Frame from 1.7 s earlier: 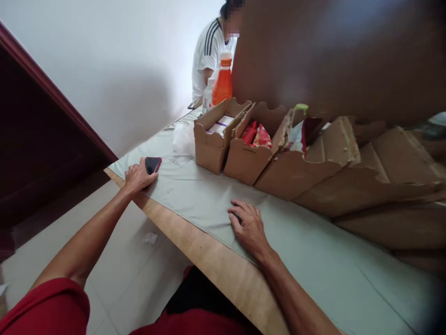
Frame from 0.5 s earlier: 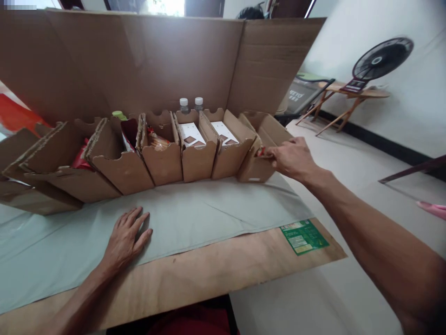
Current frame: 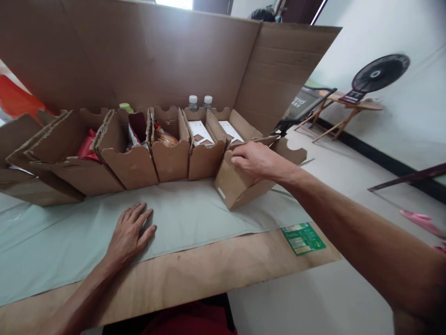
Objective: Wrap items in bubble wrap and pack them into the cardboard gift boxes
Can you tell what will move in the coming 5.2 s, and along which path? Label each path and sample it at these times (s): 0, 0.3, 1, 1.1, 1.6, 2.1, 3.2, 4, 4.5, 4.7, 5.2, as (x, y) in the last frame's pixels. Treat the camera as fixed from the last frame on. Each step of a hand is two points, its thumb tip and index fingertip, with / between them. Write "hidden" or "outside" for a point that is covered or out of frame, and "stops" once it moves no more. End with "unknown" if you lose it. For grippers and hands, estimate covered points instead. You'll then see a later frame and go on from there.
cardboard box with red snack packets: (254, 175) (256, 175) (247, 174) (247, 172) (190, 183) stops
wide bubble wrap sheet: hidden hidden hidden hidden hidden hidden outside (125, 250) (117, 230) (104, 240) (6, 252)
left hand: (152, 224)/(153, 211) (158, 226)/(158, 212) (206, 202)/(202, 183) (206, 201)/(205, 185) (215, 218)/(200, 195) (160, 314)/(171, 293) outside (110, 240)/(118, 251) (81, 262)/(92, 266) (65, 269)/(79, 271) outside
right hand: (232, 158)/(235, 166) (316, 127)/(310, 122) (257, 191)/(254, 190) (257, 191)/(254, 191) (252, 194)/(252, 196) (183, 241)/(177, 226) (104, 263)/(94, 259) (138, 252)/(134, 247) (155, 215)/(157, 222) (147, 221)/(151, 229) (114, 237)/(128, 239)

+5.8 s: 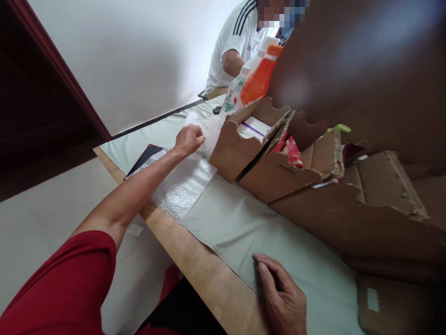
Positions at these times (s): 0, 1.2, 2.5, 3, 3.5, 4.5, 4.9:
short bubble wrap strip: (208, 130) (209, 113) (327, 333) (306, 316) (313, 329) outside (298, 308)
left hand: (201, 137)/(202, 138) (197, 112)/(192, 112) (256, 289)/(267, 299) (285, 326)/(304, 303) (263, 304)/(273, 281) (254, 287)/(276, 284) (283, 319)/(292, 284)
right hand: (261, 263)/(255, 259) (263, 267)/(255, 262) outside (299, 323)/(298, 289) outside outside (289, 324)/(290, 290)

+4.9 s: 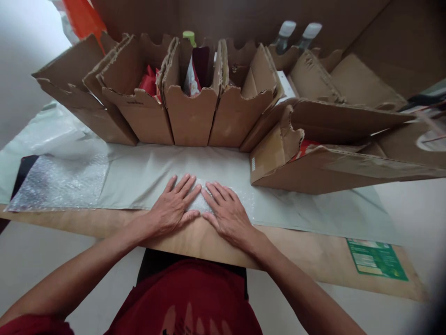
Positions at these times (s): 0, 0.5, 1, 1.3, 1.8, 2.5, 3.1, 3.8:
short bubble wrap strip: (209, 198) (216, 201) (214, 207) (207, 210) (209, 200) (206, 194) (207, 196) (205, 204)
left hand: (201, 211)/(203, 187) (183, 190)/(190, 175) (181, 177)/(188, 172) (207, 165)/(219, 163) (200, 244)/(208, 226) (193, 211)/(197, 193) (195, 219)/(201, 207) (192, 212)/(199, 199)
right hand: (205, 211)/(202, 191) (251, 204)/(248, 193) (243, 225)/(246, 199) (222, 247)/(216, 223) (218, 243)/(210, 228) (223, 213)/(222, 201) (218, 215)/(211, 213) (217, 220)/(213, 210)

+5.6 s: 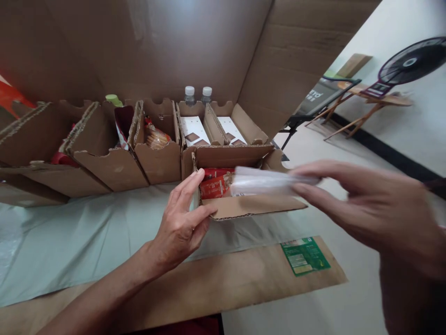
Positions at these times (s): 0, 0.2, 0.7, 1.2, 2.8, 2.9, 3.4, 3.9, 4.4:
cardboard box with red snack packets: (244, 186) (239, 190) (238, 181) (230, 196) (263, 231) (266, 234) (291, 198) (276, 146) (262, 136)
short bubble wrap strip: (268, 182) (219, 189) (249, 250) (249, 250) (249, 250) (249, 250) (249, 250) hidden hidden
left hand: (205, 208)/(217, 210) (204, 210)/(216, 210) (199, 215)/(181, 177) (200, 241)/(185, 199) (201, 278)/(193, 236) (207, 270)/(202, 231) (228, 259)/(233, 229) (227, 256)/(230, 238) (229, 258)/(229, 238)
right hand: (293, 182)/(284, 176) (222, 183)/(219, 188) (316, 182)/(319, 168) (250, 221)/(256, 204) (302, 260)/(282, 226) (280, 284)/(272, 247) (274, 229)/(279, 218) (268, 170)/(270, 162) (251, 165)/(255, 146)

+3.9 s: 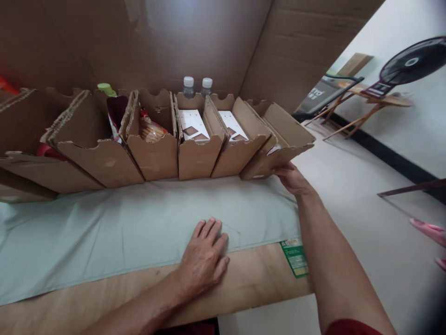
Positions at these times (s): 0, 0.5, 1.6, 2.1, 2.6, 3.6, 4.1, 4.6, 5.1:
cardboard box with red snack packets: (277, 141) (250, 124) stops
cardboard box with white carton: (237, 136) (237, 136) (268, 204) (249, 170) stops
long bubble wrap strip: hidden hidden hidden outside outside outside (61, 273) (119, 262) (167, 242)
left hand: (224, 257)/(228, 237) (227, 258)/(227, 237) (210, 232)/(212, 208) (201, 217)/(191, 191) (125, 276)/(130, 246) outside (87, 326)/(96, 298) (70, 272)/(85, 245) (92, 234)/(101, 215)
right hand: (268, 167)/(271, 159) (252, 161)/(257, 140) (282, 235)/(283, 214) (253, 224)/(258, 213) unknown

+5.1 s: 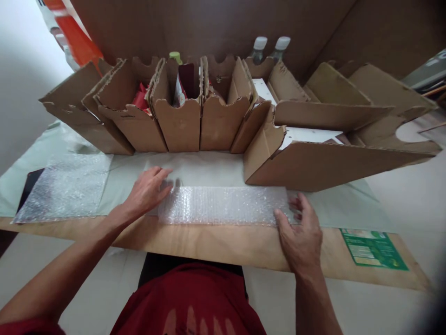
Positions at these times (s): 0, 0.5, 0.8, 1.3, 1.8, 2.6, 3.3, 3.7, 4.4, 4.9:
long bubble wrap strip: (224, 206) (222, 205) (221, 205) (214, 208) (227, 198) (219, 204) (222, 212) (220, 214) (213, 193) (214, 192)
left hand: (168, 185)/(172, 173) (200, 221)/(201, 195) (183, 217)/(188, 197) (170, 197)/(176, 197) (165, 205)/(172, 207) (185, 219)/(192, 200) (166, 202)/(167, 202) (195, 159)/(206, 146) (200, 223)/(203, 203) (203, 220)/(201, 200)
right hand: (281, 210)/(299, 193) (204, 213)/(203, 194) (266, 218)/(265, 201) (244, 193)/(235, 190) (270, 222)/(258, 216) (240, 223)/(234, 205) (271, 210)/(272, 212) (238, 258)/(240, 228) (251, 232)/(244, 212) (231, 227)/(220, 222)

